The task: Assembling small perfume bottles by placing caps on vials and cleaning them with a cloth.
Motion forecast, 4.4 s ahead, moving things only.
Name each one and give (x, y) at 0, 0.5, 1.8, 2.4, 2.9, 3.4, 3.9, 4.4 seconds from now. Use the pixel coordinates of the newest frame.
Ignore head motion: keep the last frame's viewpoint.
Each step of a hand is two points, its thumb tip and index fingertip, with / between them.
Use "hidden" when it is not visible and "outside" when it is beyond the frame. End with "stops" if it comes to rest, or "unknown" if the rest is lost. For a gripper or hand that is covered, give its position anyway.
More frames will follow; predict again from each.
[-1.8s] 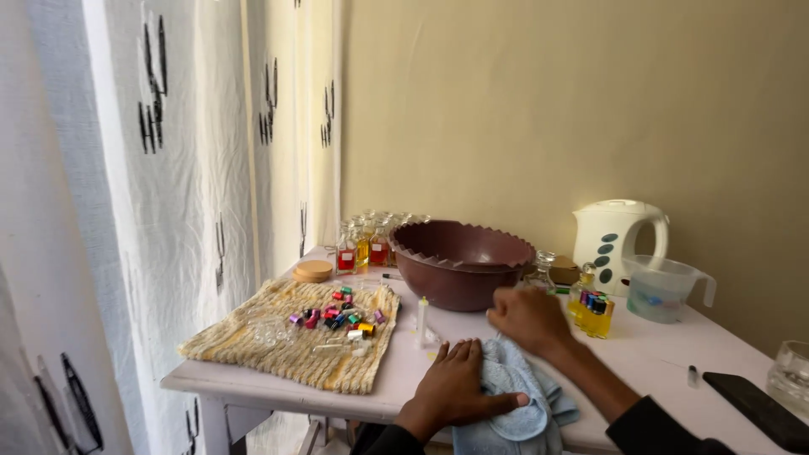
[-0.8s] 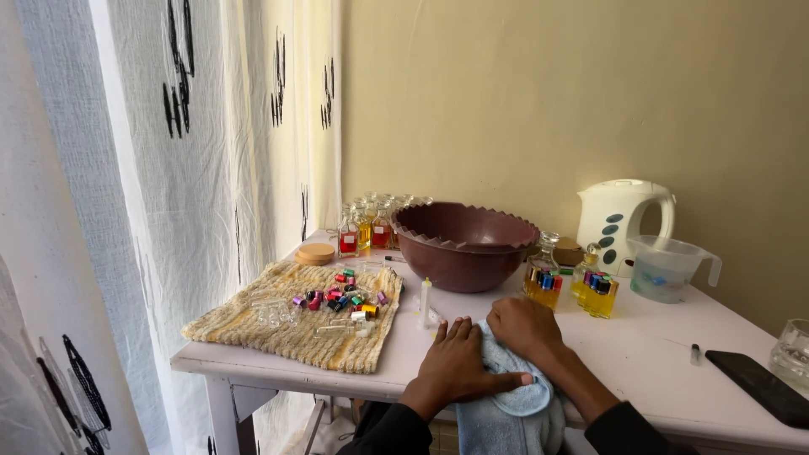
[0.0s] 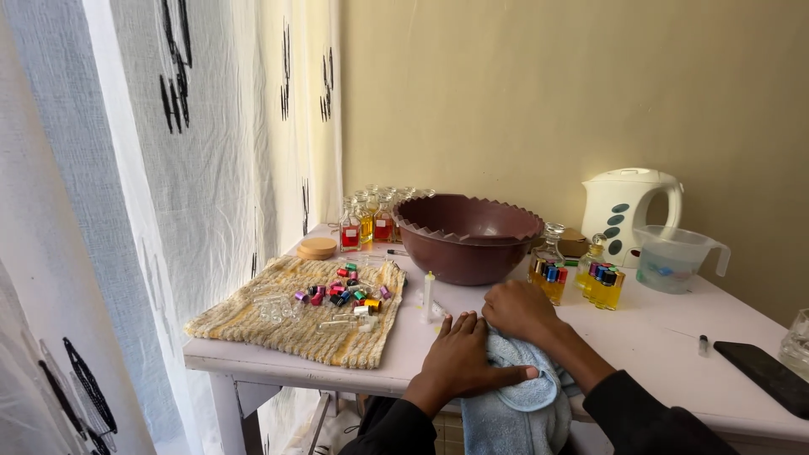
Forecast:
right hand: (491, 306)/(504, 318) (504, 254)/(515, 274) (503, 283)/(513, 293) (481, 306)/(509, 325) (502, 288)/(508, 298) (486, 304)/(500, 310) (497, 317)/(506, 328) (499, 246)/(524, 267)

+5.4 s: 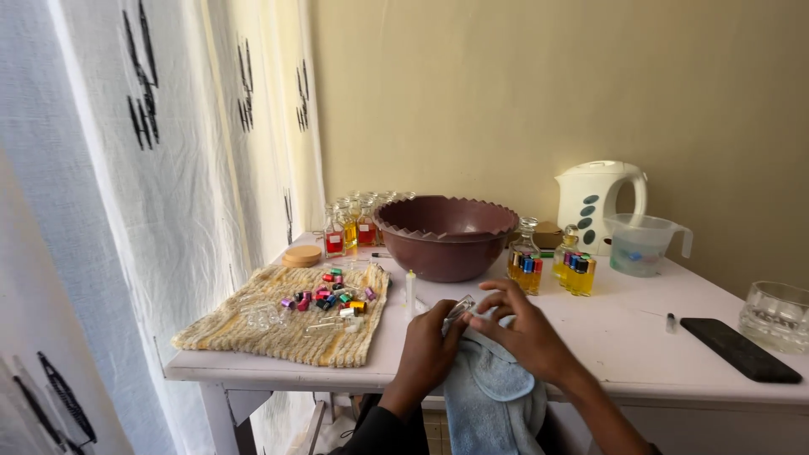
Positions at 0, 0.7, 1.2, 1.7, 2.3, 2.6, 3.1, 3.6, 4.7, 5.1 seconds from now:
light blue cloth: (493, 385) (499, 370) (506, 378) (519, 360) (517, 400) (517, 397) (506, 409) (511, 411) (516, 416) (509, 421)
small clear glass vial: (459, 310) (435, 302) (481, 354) (467, 350) (443, 313) (450, 324) (455, 327) (457, 341) (437, 331) (447, 334)
left hand: (467, 315)/(461, 318) (445, 314)/(452, 311) (499, 374)/(492, 355) (479, 351)/(485, 350) (453, 320)/(427, 309) (470, 334)/(449, 317) (456, 311)/(468, 316) (463, 320)/(467, 333) (463, 332)/(470, 305) (466, 341)/(466, 322)
right hand: (473, 324)/(478, 295) (524, 294)/(514, 289) (505, 312)/(521, 312) (580, 299)/(565, 279) (497, 320)/(486, 284) (498, 320)/(495, 302) (470, 346)/(456, 312) (472, 343)/(472, 319) (480, 335)/(478, 328) (476, 340)/(475, 344)

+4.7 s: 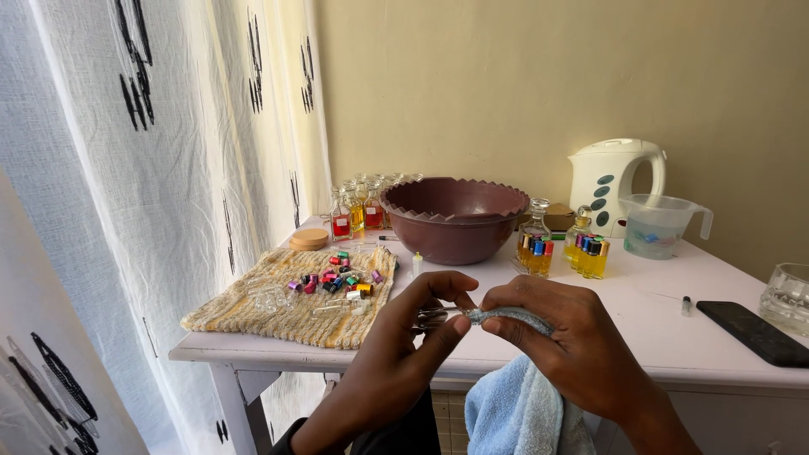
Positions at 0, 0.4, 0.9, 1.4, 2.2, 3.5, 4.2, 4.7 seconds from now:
light blue cloth: (521, 404) (514, 408) (509, 410) (508, 406) (496, 420) (497, 416) (495, 421) (490, 430)
small clear glass vial: (440, 317) (450, 321) (439, 316) (433, 305) (445, 343) (434, 314) (434, 318) (441, 326)
left hand: (467, 319)/(475, 291) (469, 328)/(469, 309) (474, 325)/(455, 288) (465, 318)/(428, 248) (474, 314)/(470, 317) (436, 278)/(434, 301) (446, 287)/(445, 301) (443, 291)/(437, 299)
right hand: (484, 322)/(482, 315) (481, 327)/(479, 330) (469, 322)/(471, 309) (494, 302)/(492, 287) (476, 305)/(485, 301) (464, 320)/(459, 309) (459, 328)/(458, 302) (455, 339)/(463, 330)

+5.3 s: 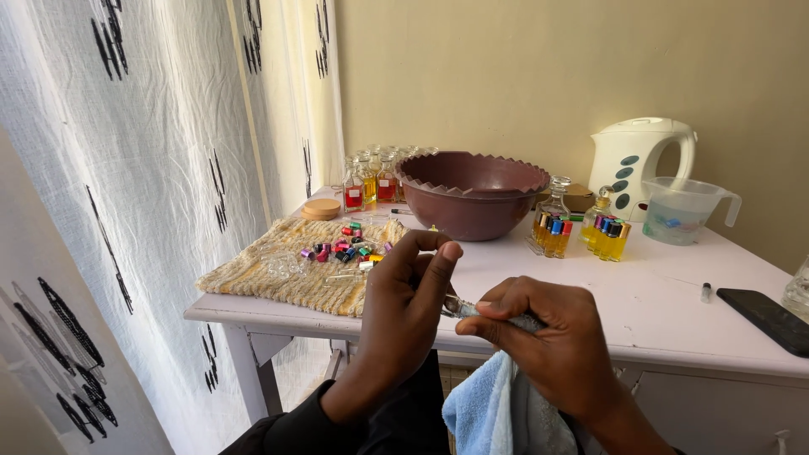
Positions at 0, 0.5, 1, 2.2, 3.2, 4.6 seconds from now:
light blue cloth: (496, 404) (499, 409) (496, 405) (490, 408) (491, 419) (475, 414)
small clear glass vial: (451, 306) (439, 295) (441, 301) (438, 284) (438, 303) (418, 293)
left hand: (452, 249)/(451, 259) (433, 243)/(434, 254) (436, 249)/(436, 251) (448, 248)/(442, 239) (431, 249)/(430, 244) (399, 236)/(393, 228)
right hand: (463, 330)/(485, 323) (461, 303)/(459, 301) (459, 319)/(465, 309) (455, 305)/(458, 285) (455, 318)/(463, 322) (444, 312)/(446, 312)

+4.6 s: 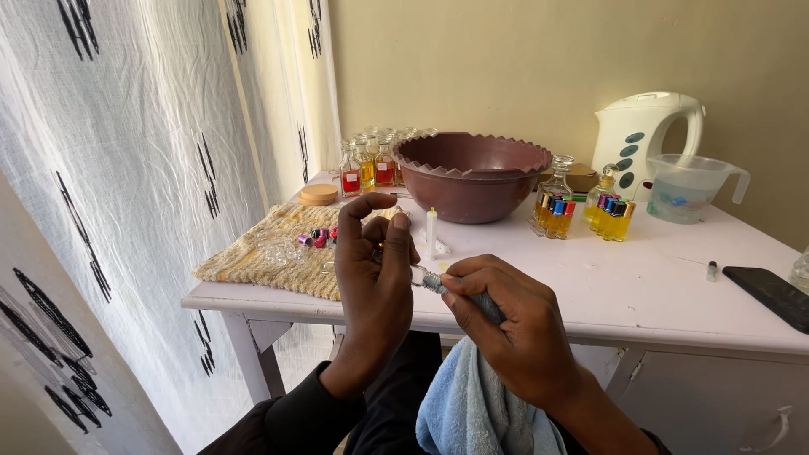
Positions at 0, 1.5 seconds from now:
light blue cloth: (480, 398) (511, 399)
small clear glass vial: (421, 277) (466, 292)
left hand: (400, 218)/(394, 210) (495, 314)/(487, 291)
right hand: (448, 296)/(450, 295) (502, 299)/(493, 198)

